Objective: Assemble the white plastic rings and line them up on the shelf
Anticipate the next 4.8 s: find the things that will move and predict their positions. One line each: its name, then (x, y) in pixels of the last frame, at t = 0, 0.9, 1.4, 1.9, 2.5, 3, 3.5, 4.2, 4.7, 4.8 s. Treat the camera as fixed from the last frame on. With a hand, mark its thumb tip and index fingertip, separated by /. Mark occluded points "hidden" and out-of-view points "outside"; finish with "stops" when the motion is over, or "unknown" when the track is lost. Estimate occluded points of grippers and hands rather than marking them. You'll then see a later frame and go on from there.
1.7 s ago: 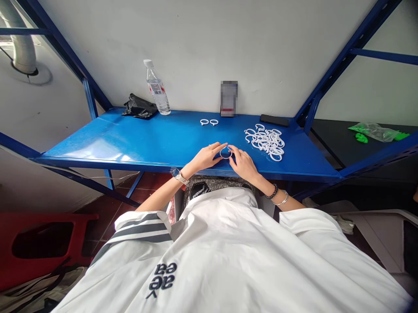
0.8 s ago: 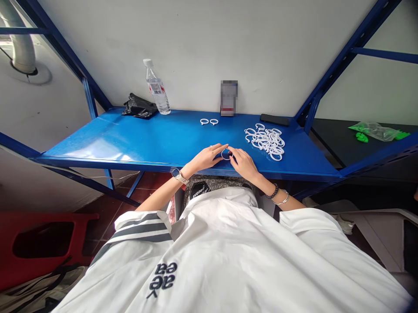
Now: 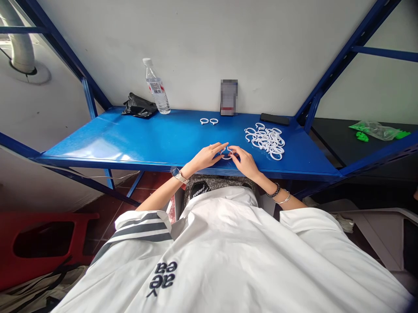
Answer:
left hand: (224, 155)/(229, 143) (226, 153)/(222, 161) (226, 155)/(222, 154) (226, 154)/(228, 148) (227, 157)/(232, 145) stops
right hand: (231, 154)/(226, 149) (231, 154)/(229, 161) (230, 152)/(232, 155) (234, 148)/(235, 147) (234, 150)/(233, 145) (234, 150)/(231, 144) (234, 150)/(230, 144) (235, 150)/(229, 143) (236, 148)/(234, 147) (236, 149)/(233, 146)

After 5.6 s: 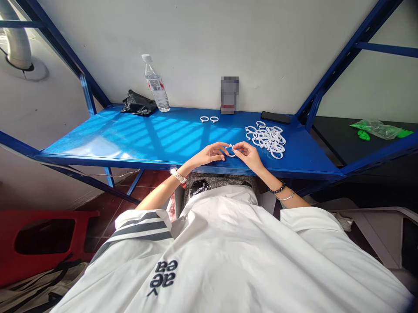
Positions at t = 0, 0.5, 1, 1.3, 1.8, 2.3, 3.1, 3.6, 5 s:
left hand: (227, 157)/(231, 147) (227, 156)/(229, 153) (228, 159)/(232, 156) (228, 159)/(234, 153) (227, 157)/(233, 152) (227, 158)/(233, 152) (227, 158)/(233, 153) (227, 157)/(232, 152) (233, 154)/(226, 154)
right hand: (233, 150)/(233, 150) (232, 152)/(234, 151) (232, 153)/(230, 152) (232, 154)/(228, 152) (235, 149)/(233, 139) (237, 145)/(235, 144) (238, 145)/(237, 144) (238, 145)/(237, 144) (233, 153)/(234, 152)

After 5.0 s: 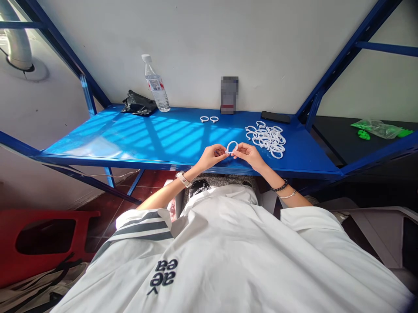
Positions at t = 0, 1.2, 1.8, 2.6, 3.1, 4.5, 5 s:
left hand: (233, 154)/(227, 154) (228, 150)/(228, 156) (229, 150)/(229, 148) (226, 147)/(226, 147) (227, 148)/(226, 148) stops
right hand: (233, 153)/(234, 152) (236, 147)/(234, 150) (235, 148)/(235, 150) (234, 149)/(231, 154) (230, 153)/(230, 152) (228, 158)/(227, 152) (227, 160)/(225, 152)

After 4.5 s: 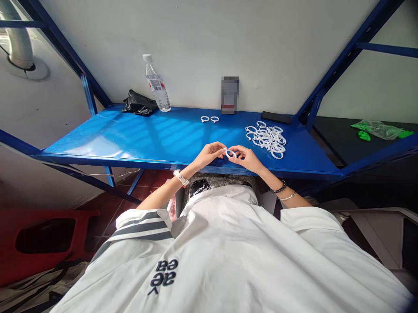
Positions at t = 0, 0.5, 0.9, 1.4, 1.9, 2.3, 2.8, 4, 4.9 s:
right hand: (228, 158)/(227, 152) (227, 160)/(225, 152) (227, 161)/(225, 153) (227, 160)/(228, 154) (228, 158)/(227, 154) (227, 160)/(228, 152) (227, 159)/(228, 151) (232, 151)/(231, 149) (233, 150)/(233, 149)

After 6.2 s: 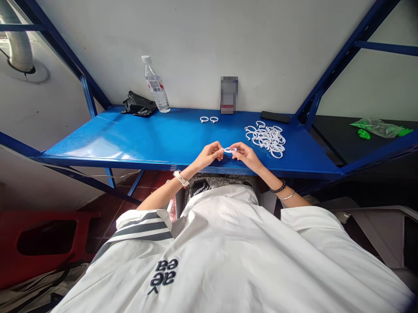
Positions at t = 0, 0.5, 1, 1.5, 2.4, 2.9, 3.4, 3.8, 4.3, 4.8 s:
white plastic ring: (229, 150) (231, 152) (231, 152) (230, 154) (230, 152) (230, 155) (229, 163) (229, 160) (229, 156) (229, 156)
left hand: (227, 150)/(222, 153) (228, 151)/(223, 153) (228, 151)/(223, 152) (228, 150)/(222, 153) (229, 152)/(226, 158) (229, 155)/(227, 160) (231, 162)/(226, 168) (231, 160)/(225, 166) (230, 153)/(227, 160) (230, 154)/(227, 160)
right hand: (232, 152)/(230, 150) (229, 157)/(226, 147) (228, 159)/(226, 148) (227, 160)/(226, 151) (226, 158)/(228, 149) (233, 155)/(231, 158) (231, 162)/(233, 167) (230, 160)/(231, 165) (231, 154)/(231, 160) (231, 154)/(231, 160)

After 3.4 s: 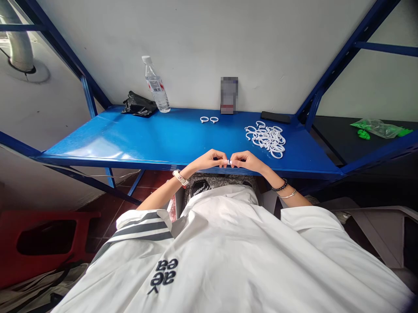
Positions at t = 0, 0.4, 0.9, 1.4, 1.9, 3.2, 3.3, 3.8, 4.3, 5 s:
white plastic ring: (229, 163) (229, 160) (229, 156) (229, 156) (229, 156) (229, 155) (229, 155) (228, 154) (227, 149) (226, 147)
left hand: (231, 162)/(226, 168) (231, 160)/(225, 166) (230, 153)/(227, 160) (230, 154)/(227, 160) (231, 156)/(227, 160) (230, 153)/(229, 153) (230, 154)/(229, 152) (232, 164)/(230, 149) (228, 150)/(226, 148) (225, 145)/(224, 150)
right hand: (231, 162)/(233, 168) (230, 160)/(231, 165) (231, 154)/(231, 160) (231, 154)/(231, 160) (230, 156)/(230, 161) (231, 155)/(229, 154) (231, 155)/(231, 154) (232, 151)/(234, 151) stops

